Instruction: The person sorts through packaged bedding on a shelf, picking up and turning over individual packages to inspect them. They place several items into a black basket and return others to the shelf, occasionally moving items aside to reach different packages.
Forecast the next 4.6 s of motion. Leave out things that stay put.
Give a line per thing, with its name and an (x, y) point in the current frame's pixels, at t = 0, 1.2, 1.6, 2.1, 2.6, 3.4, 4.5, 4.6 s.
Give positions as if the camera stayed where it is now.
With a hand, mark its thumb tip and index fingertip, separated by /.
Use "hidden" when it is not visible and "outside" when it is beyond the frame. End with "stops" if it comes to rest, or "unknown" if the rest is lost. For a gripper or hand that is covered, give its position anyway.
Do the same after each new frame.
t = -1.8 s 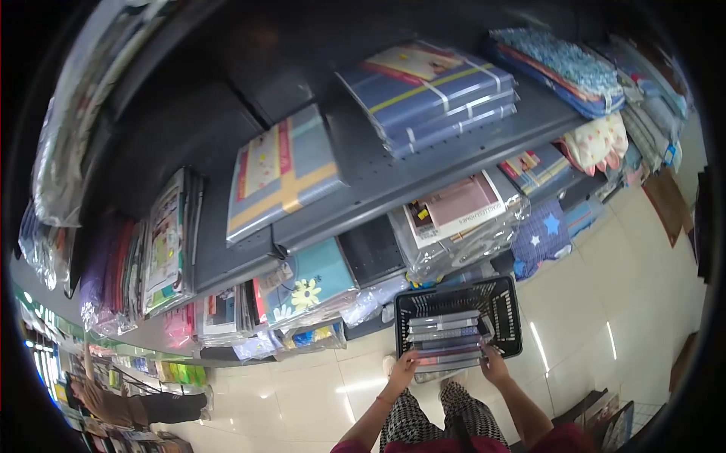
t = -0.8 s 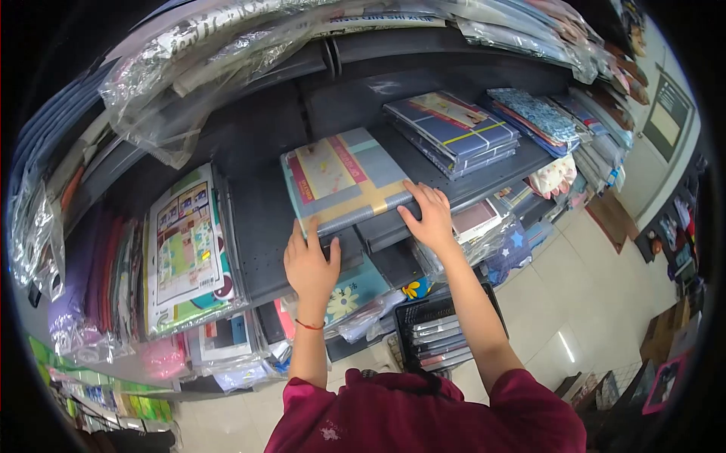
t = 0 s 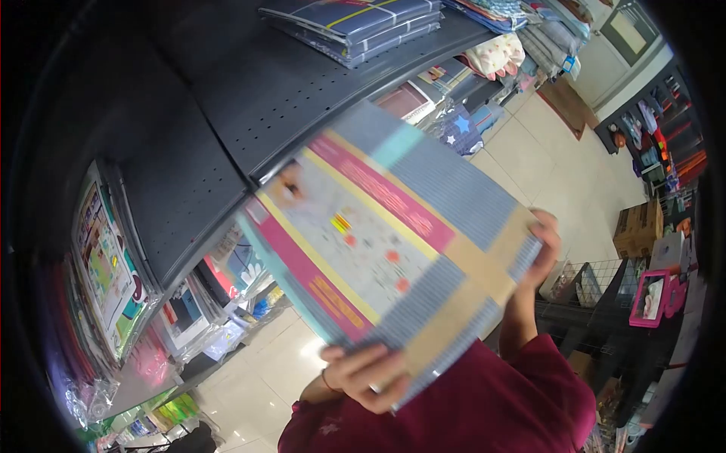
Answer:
blue sheet package with tan stripes: (388, 251) (392, 221) stops
blue plaid sheet package with red label: (346, 14) (346, 14) (346, 14) (346, 14) (351, 13) (478, 218) (426, 214) (433, 211)
left hand: (401, 373)/(404, 383) (363, 238)/(358, 227) (369, 281)/(358, 266) (360, 46)/(355, 12) (354, 51)/(352, 27) (503, 193)/(497, 157) (451, 240)/(441, 227) (454, 237)/(444, 219)
right hand: (496, 245)/(529, 224) (421, 229)/(414, 205) (457, 277)/(458, 259) (420, 29)/outside (420, 27)/(407, 2) (515, 246)/(518, 233) (445, 247)/(448, 234) (459, 249)/(460, 234)

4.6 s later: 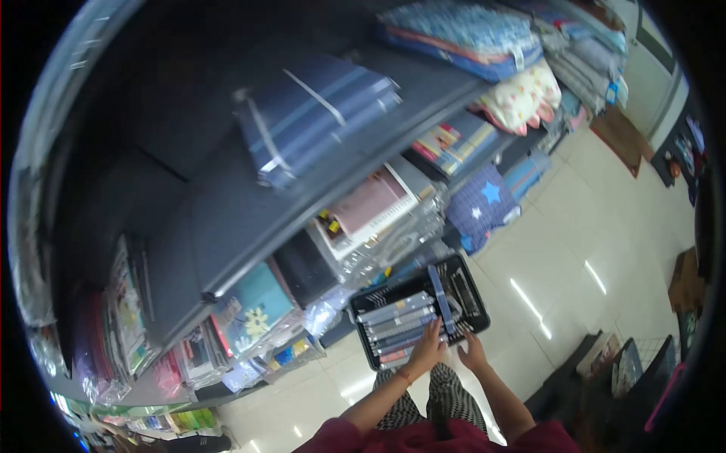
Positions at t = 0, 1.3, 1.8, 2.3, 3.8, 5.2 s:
blue plaid sheet package: (318, 113) (300, 187) (473, 321) (449, 293) (449, 301) (449, 301)
blue plaid sheet package with leaf print: (314, 112) (314, 112) (314, 112) (314, 112) (297, 113) (463, 309)
left hand: (444, 341)/(437, 319) (286, 293)/(297, 278) (463, 329)/(478, 314) (493, 437)/(492, 436) (305, 190)/(273, 163) (460, 304)/(461, 279)
right hand: (457, 348)/(462, 331) (411, 237)/(382, 202) (502, 357)/(515, 346) (454, 313)/(458, 309) (343, 108)/(346, 88) (470, 348)/(479, 339)

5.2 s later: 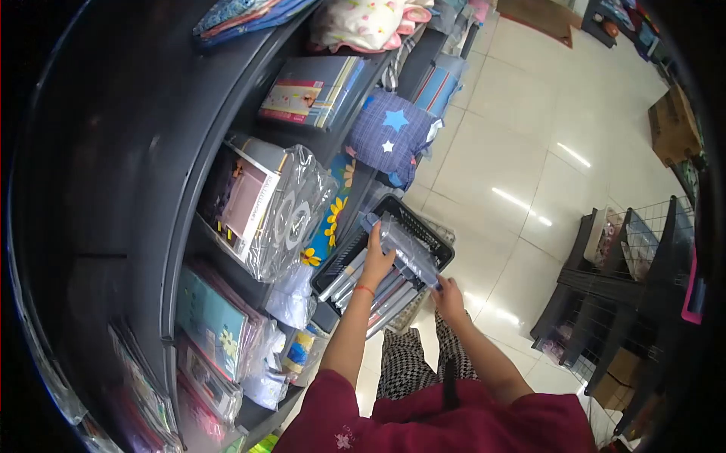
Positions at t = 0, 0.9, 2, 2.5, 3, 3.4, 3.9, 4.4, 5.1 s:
blue plaid sheet package with leaf print: (406, 251) (409, 237) (409, 237) (409, 237) (409, 237) (409, 237) (409, 237) hidden hidden
green and white bedding package: (138, 379) (138, 379) (138, 379) (146, 388) (182, 417) (219, 416) (350, 316) (353, 300) (353, 300)
left hand: (393, 250)/(383, 224) (373, 406)/(369, 396) (214, 443)/(210, 436) (165, 427)/(173, 425) (189, 439)/(188, 433) (216, 437)/(216, 431) (318, 343)/(313, 334) (319, 377)/(316, 370) (163, 420)/(154, 417)
right hand: (432, 290)/(439, 276) (463, 341)/(463, 336) (234, 421)/(233, 417) (151, 395)/(147, 389) (178, 406)/(181, 395) (249, 446)/(252, 434) (400, 328)/(407, 320) (428, 359)/(429, 355) (222, 396)/(221, 392)

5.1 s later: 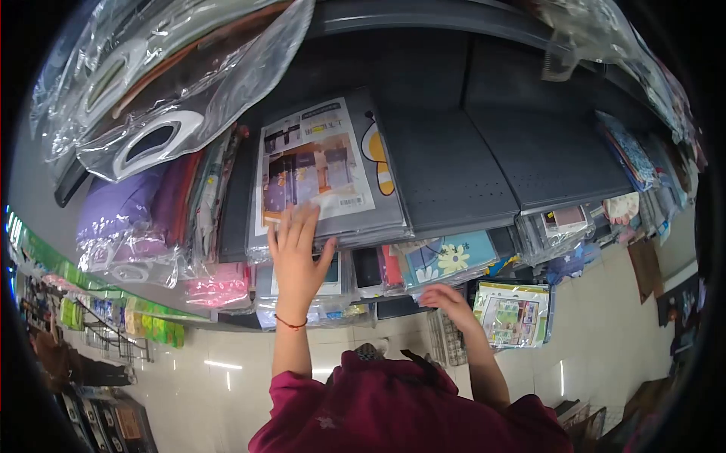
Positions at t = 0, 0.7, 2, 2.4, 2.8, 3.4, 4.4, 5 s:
gray curtain package with yellow cartoon: (323, 172) (331, 258) (510, 332) (517, 308) stops
gray curtain package with white label: hidden (313, 167) (313, 167) (313, 167) (313, 167) (328, 177) (322, 324) (474, 362)
left hand: (326, 239)/(319, 218) (263, 299)/(252, 291) (487, 336)/(489, 322) (452, 347)/(447, 334) (409, 348)/(406, 335) (326, 250)/(327, 227) (247, 329)/(243, 315) (441, 352)/(443, 340)
right hand: (436, 295)/(427, 290) (470, 272)/(429, 262) (536, 365)/(534, 361) (525, 354)/(525, 358) (458, 379)/(455, 375) (431, 299)/(427, 288) (412, 332)/(405, 308) (524, 370)/(527, 362)

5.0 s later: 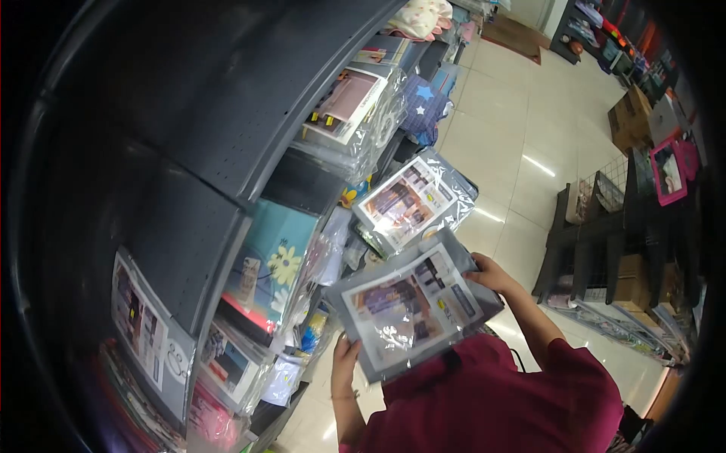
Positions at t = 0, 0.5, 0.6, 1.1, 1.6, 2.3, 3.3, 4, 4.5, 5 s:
gray curtain package with white label: (411, 306) (411, 209) stops
gray curtain package with paw print: (147, 328) (147, 328) (147, 328) (147, 328) (149, 337) (225, 394) (406, 279) (411, 206) stops
left hand: (359, 343)/(353, 328) (381, 276)/(369, 270) (387, 303)/(379, 296) (317, 377)/(311, 368) (180, 384)/(203, 375) outside/(236, 448) (350, 312)/(350, 316) (371, 301)/(367, 298) (387, 347)/(386, 345) (370, 337)/(372, 335)
right hand: (462, 274)/(461, 259) (465, 201)/(466, 188) (466, 229)/(465, 221) (414, 294)/(412, 290) (371, 357)/(369, 352) (245, 354)/(235, 354) (457, 268)/(458, 253) (483, 230)/(486, 216) (481, 321)/(482, 320) (478, 298)/(474, 296)

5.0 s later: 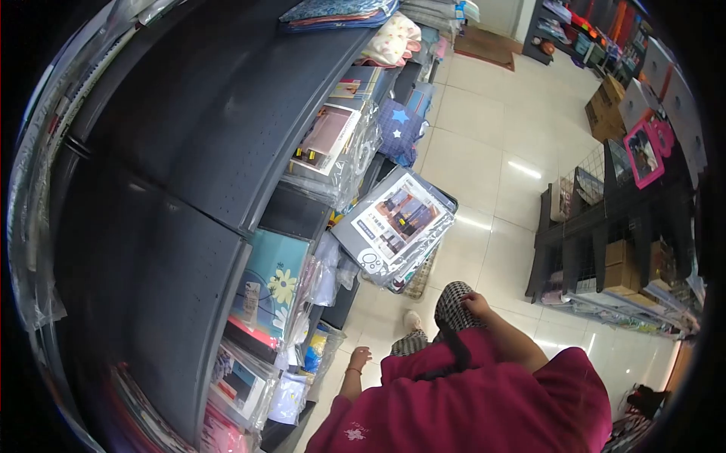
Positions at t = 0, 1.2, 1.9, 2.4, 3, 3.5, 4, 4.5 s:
gray curtain package with paw print: (395, 224) (396, 224) (436, 237) (399, 184) (186, 366) (168, 362) (163, 352) (163, 352)
left hand: (367, 349)/(369, 347) (378, 279)/(371, 279) (393, 262)/(406, 254) (367, 309)/(346, 276) (227, 428)/(209, 421) (175, 418)/(169, 419) (173, 429)/(166, 426) (328, 323)/(329, 316)
right hand: (465, 302)/(461, 301) (417, 245)/(414, 248) (468, 223)/(461, 220) (470, 175)/(452, 171) (246, 353)/(248, 364) (208, 367)/(221, 382) (244, 377)/(250, 383) (369, 312)/(363, 315)

